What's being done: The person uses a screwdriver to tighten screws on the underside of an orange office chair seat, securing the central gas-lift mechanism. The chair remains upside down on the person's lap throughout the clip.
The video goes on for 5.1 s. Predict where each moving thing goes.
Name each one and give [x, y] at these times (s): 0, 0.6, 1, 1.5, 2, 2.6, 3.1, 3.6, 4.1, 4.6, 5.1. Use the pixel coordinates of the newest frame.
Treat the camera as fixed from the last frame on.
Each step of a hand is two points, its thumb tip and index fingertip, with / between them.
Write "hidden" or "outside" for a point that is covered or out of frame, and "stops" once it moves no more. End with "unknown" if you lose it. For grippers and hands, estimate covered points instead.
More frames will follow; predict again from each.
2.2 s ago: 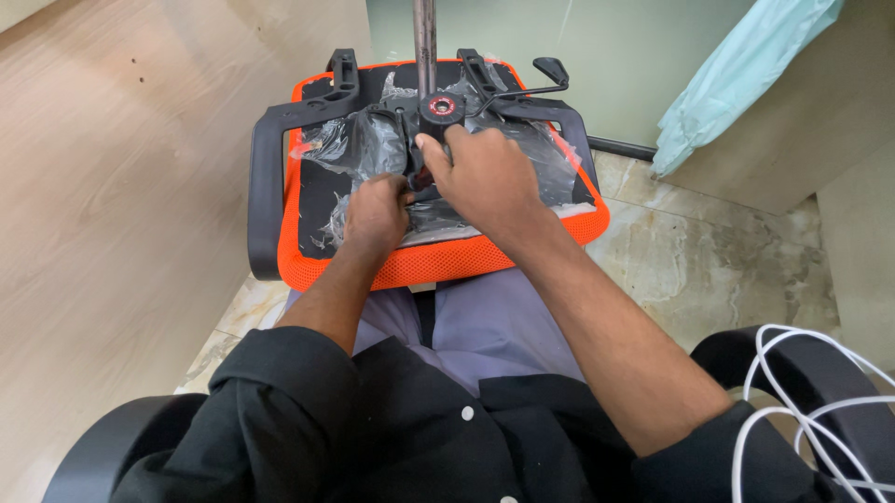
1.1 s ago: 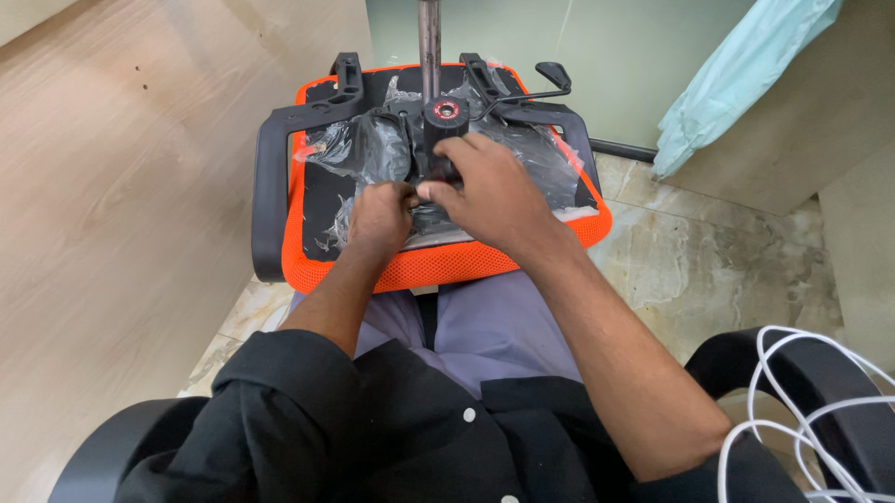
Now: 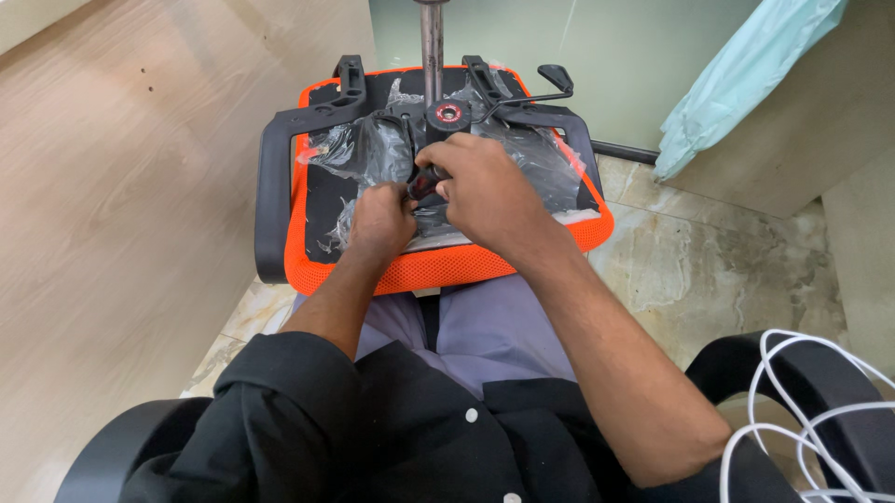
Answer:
right hand: [428, 184]/[425, 157] [428, 165]/[455, 160] [435, 160]/[444, 148] [424, 176]/[431, 153] [415, 169]/[444, 161] [425, 177]/[441, 157] [421, 175]/[418, 149] [417, 169]/[413, 145] [424, 165]/[418, 145] [418, 167]/[431, 153] [419, 172]/[428, 150]

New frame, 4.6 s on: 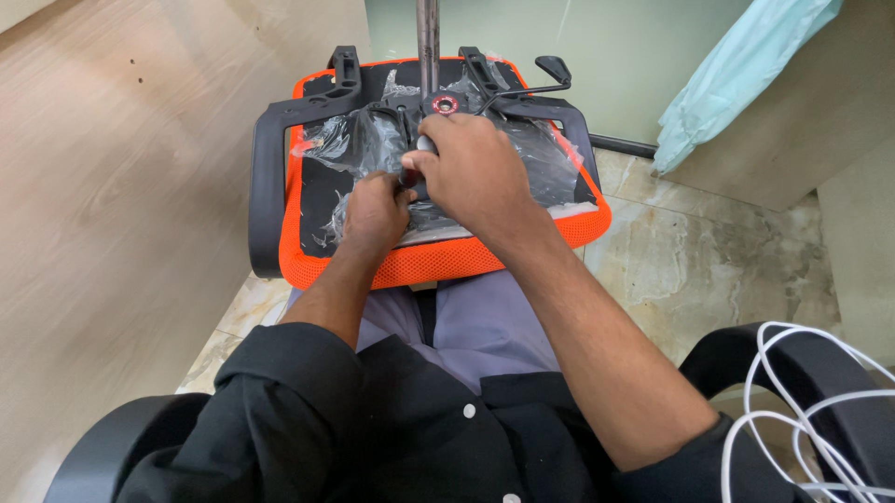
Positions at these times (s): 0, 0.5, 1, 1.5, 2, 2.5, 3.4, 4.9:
right hand: [414, 160]/[427, 146] [415, 166]/[425, 143] [402, 164]/[432, 150] [398, 161]/[424, 147] [395, 152]/[418, 133] [394, 162]/[416, 130] [397, 151]/[415, 121] [416, 163]/[436, 152]

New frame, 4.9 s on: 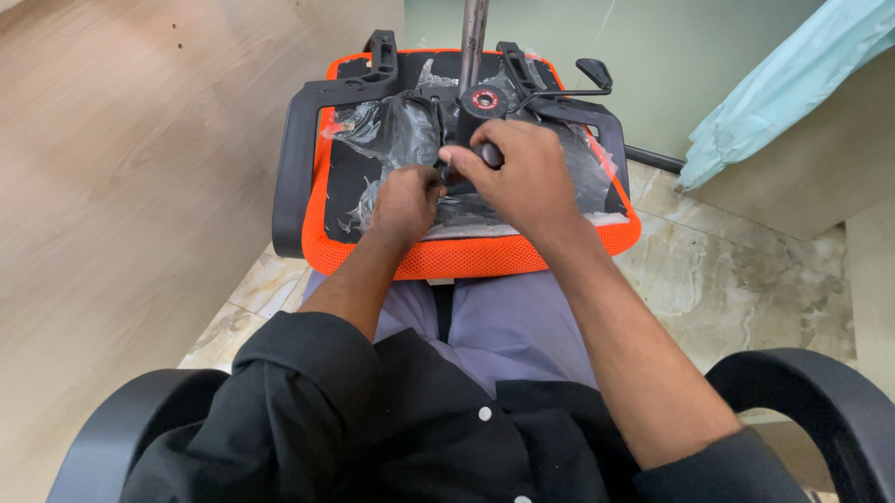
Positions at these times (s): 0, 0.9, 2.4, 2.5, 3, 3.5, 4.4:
black and red screwdriver: [459, 169] [461, 172] [469, 183] [471, 182] [463, 158] [463, 163] [462, 172]
right hand: [450, 157]/[471, 149] [470, 191]/[465, 156] [486, 202]/[482, 167] [491, 201]/[487, 165] [458, 166]/[489, 151] [462, 158]/[487, 146] [468, 178]/[486, 159]

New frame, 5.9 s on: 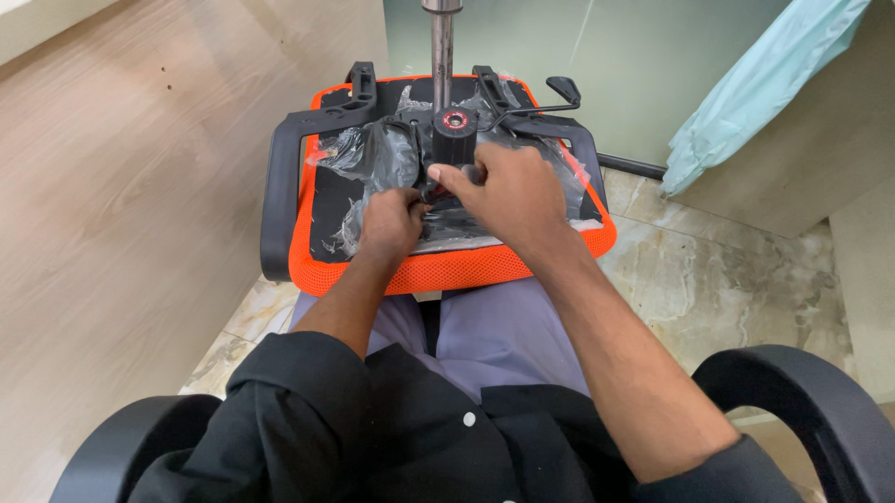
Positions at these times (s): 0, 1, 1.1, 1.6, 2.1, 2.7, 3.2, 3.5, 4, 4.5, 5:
black and red screwdriver: [442, 187] [430, 189] [433, 190] [427, 175] [444, 168] [466, 192] [470, 185] [468, 183] [464, 163] [461, 181] [465, 183]
right hand: [444, 182]/[475, 174] [430, 203]/[441, 171] [435, 204]/[435, 170] [431, 178]/[427, 145] [436, 177]/[443, 162] [450, 198]/[454, 169] [458, 185]/[463, 179] [464, 185]/[468, 172] [441, 174]/[457, 156] [437, 183]/[452, 171] [451, 183]/[462, 173]

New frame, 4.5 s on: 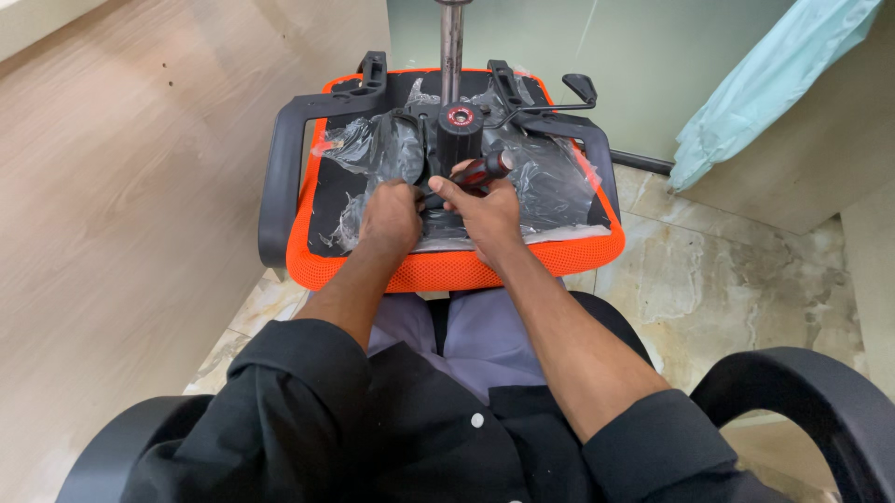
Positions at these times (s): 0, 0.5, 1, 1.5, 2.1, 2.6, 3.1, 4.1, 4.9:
right hand: [438, 183]/[454, 170] [452, 182]/[464, 172] [457, 185]/[466, 165] [455, 182]/[464, 170] [464, 182]/[476, 161] [462, 184]/[475, 162] [454, 182]/[465, 169] stops

